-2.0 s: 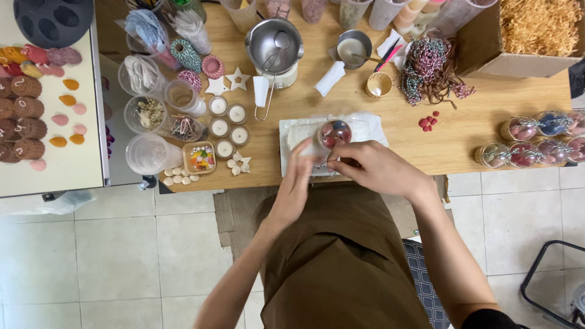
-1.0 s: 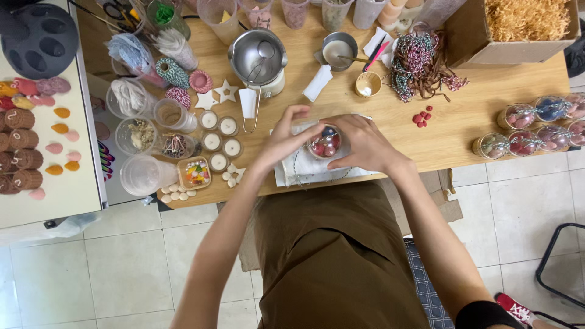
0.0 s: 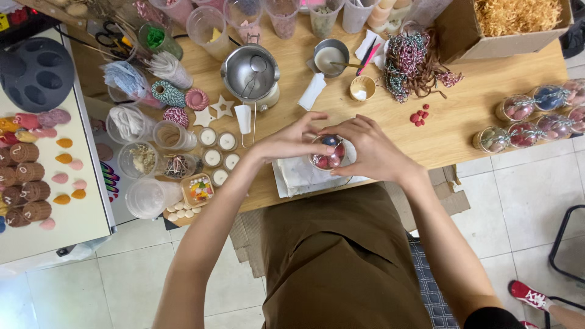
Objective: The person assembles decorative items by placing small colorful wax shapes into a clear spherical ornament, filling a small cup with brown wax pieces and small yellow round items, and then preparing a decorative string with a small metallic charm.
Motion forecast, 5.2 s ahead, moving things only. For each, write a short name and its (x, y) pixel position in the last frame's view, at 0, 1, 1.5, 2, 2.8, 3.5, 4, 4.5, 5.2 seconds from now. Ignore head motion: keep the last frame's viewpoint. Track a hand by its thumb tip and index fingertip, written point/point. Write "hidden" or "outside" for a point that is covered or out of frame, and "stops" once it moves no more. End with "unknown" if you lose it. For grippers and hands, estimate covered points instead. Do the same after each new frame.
clear domed ornament with red and blue wax shapes: (327, 153) (410, 128) (425, 81) (466, 55) (490, 71) (447, 95) (426, 113) (350, 153) (315, 163)
green and white twine piece: (322, 154) (397, 128) (415, 106) (461, 89) (466, 98) (430, 107) (420, 120) (351, 154) (319, 163)
left hand: (327, 153)/(325, 116) (412, 128)/(383, 102) (426, 78)/(417, 81) (466, 42)/(445, 62) (501, 50)/(488, 63) (440, 82)/(433, 97) (429, 106)/(407, 116) (347, 140)/(344, 140) (315, 161)/(294, 140)
right hand: (335, 175)/(322, 133) (396, 109)/(391, 102) (419, 113)/(411, 105) (474, 114)/(469, 105) (465, 111)/(460, 83) (460, 92)/(446, 111) (438, 110)/(427, 118) (360, 152)/(357, 150) (325, 163)/(332, 161)

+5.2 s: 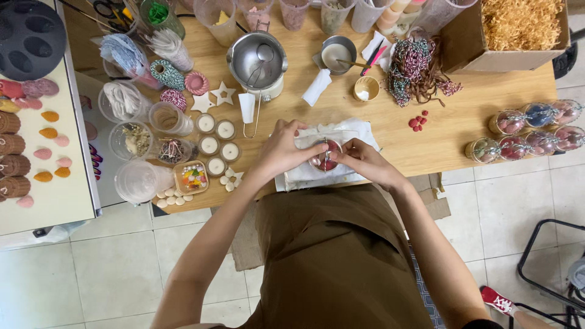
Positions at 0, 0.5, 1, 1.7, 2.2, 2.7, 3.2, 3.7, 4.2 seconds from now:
clear domed ornament with red and blue wax shapes: (324, 154) (323, 148) (331, 145) (338, 144) (338, 145) (338, 144) (347, 147) stops
green and white twine piece: (326, 155) (325, 148) (331, 148) (335, 147) (337, 146) (337, 145) (344, 145) (363, 139) (352, 142)
left hand: (324, 152)/(303, 130) (320, 137)/(302, 132) (306, 165)/(304, 142) (318, 136)/(308, 127) (343, 166)/(338, 129) (342, 170)/(335, 123) (309, 145)/(298, 154) (363, 154)/(366, 133) (355, 140)/(360, 134)
right hand: (334, 155)/(339, 155) (352, 143)/(348, 130) (334, 168)/(322, 125) (343, 170)/(333, 126) (360, 145)/(359, 139) (359, 139)/(360, 131) (401, 136)/(403, 130) (384, 142)/(380, 131) (386, 131)/(380, 107)

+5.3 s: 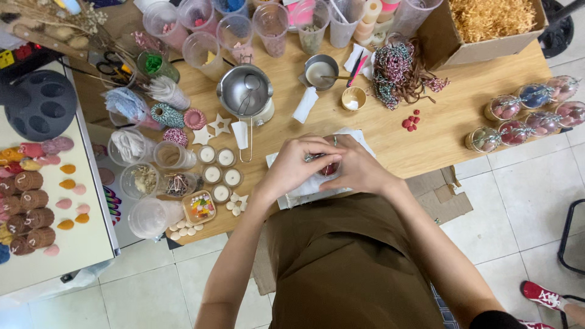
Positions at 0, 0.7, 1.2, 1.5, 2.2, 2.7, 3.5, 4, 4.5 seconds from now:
left hand: (335, 160)/(341, 151) (332, 143)/(336, 142) (332, 151)/(327, 147) (331, 154)/(333, 146) (322, 142)/(317, 140) (323, 152)/(317, 151) (299, 169)/(295, 167) (295, 173)/(291, 173) (304, 165)/(309, 147)
right hand: (325, 189)/(321, 158) (353, 139)/(348, 125) (350, 139)/(340, 130) (338, 153)/(331, 143) (335, 144)/(332, 145) (349, 149)/(347, 149) (375, 144)/(373, 144) (362, 158)/(359, 155) (340, 181)/(338, 141)

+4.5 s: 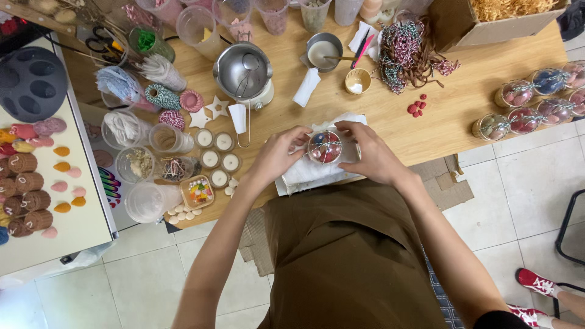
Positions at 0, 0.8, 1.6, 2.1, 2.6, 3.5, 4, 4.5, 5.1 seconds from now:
green and white twine piece: (328, 145) (331, 148) (333, 146) (331, 148) (326, 146) (317, 141) (316, 144) (318, 144) (320, 138)
left hand: (304, 150)/(309, 132) (312, 156)/(314, 138) (310, 155)/(310, 137) (308, 152)/(311, 137) (321, 156)/(320, 135) (310, 153)/(300, 149) (305, 155)/(302, 156) (309, 159)/(304, 154) (313, 143)/(318, 140)
right hand: (341, 167)/(339, 125) (331, 166)/(327, 129) (335, 167)/(332, 126) (334, 167)/(327, 130) (326, 172)/(330, 128) (334, 136)/(329, 129) (324, 137)/(322, 131) (328, 133)/(326, 129) (332, 132)/(318, 121)

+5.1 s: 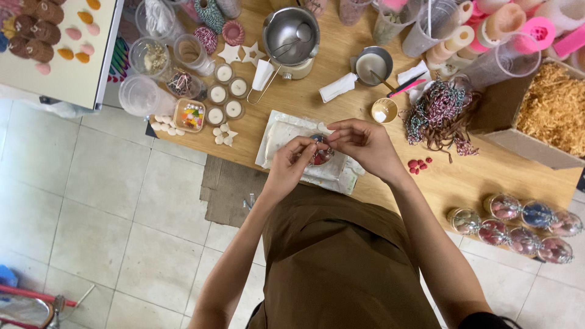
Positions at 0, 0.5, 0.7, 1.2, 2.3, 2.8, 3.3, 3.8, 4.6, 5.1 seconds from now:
green and white twine piece: (322, 144) (326, 144) (328, 146) (328, 152) (331, 154) (315, 149) (310, 148) (313, 148) (309, 148) (314, 151)
left hand: (314, 146)/(321, 146) (320, 146)/(317, 137) (323, 146)/(327, 142) (325, 152)/(331, 149) (325, 155)/(325, 151) (310, 151)/(309, 147) (311, 156)/(308, 152) (309, 156)/(308, 153) (300, 163)/(300, 164) (303, 167)/(292, 155)
right hand: (336, 146)/(330, 128) (336, 143)/(336, 132) (336, 146)/(336, 136) (335, 149)/(330, 141) (331, 161)/(339, 158) (316, 156)/(312, 139) (317, 153)/(310, 144) (318, 149)/(317, 143) (322, 139)/(324, 135) (338, 137)/(335, 123)

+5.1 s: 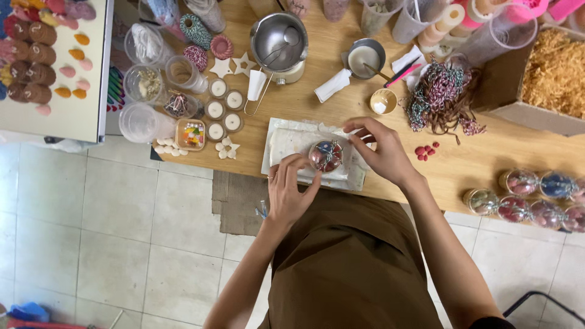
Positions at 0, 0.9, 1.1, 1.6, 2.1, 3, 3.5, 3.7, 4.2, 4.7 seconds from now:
clear domed ornament with red and blue wax shapes: (326, 155) (331, 160) (335, 163) (335, 171) (449, 192) (533, 193) (522, 190) (515, 190) (502, 189) (502, 189)
green and white twine piece: (328, 155) (342, 160) (345, 163) (336, 170) (425, 187) (517, 191) (515, 191) (513, 192) (504, 189) (504, 189)
left hand: (318, 173)/(307, 163) (343, 185)/(341, 176) (339, 182)/(338, 160) (328, 191)/(332, 140) (411, 205)/(433, 155) (499, 196)/(513, 157) (494, 194)/(508, 157) (493, 194)/(509, 156) (466, 186)/(476, 159) (380, 173)/(374, 148)
right hand: (351, 139)/(346, 125) (352, 163)/(352, 157) (358, 160)/(355, 158) (328, 196)/(363, 156) (420, 205)/(468, 172) (513, 192)/(560, 199) (510, 193)/(566, 200) (507, 191)/(561, 200) (494, 169)/(531, 166) (383, 116)/(404, 97)

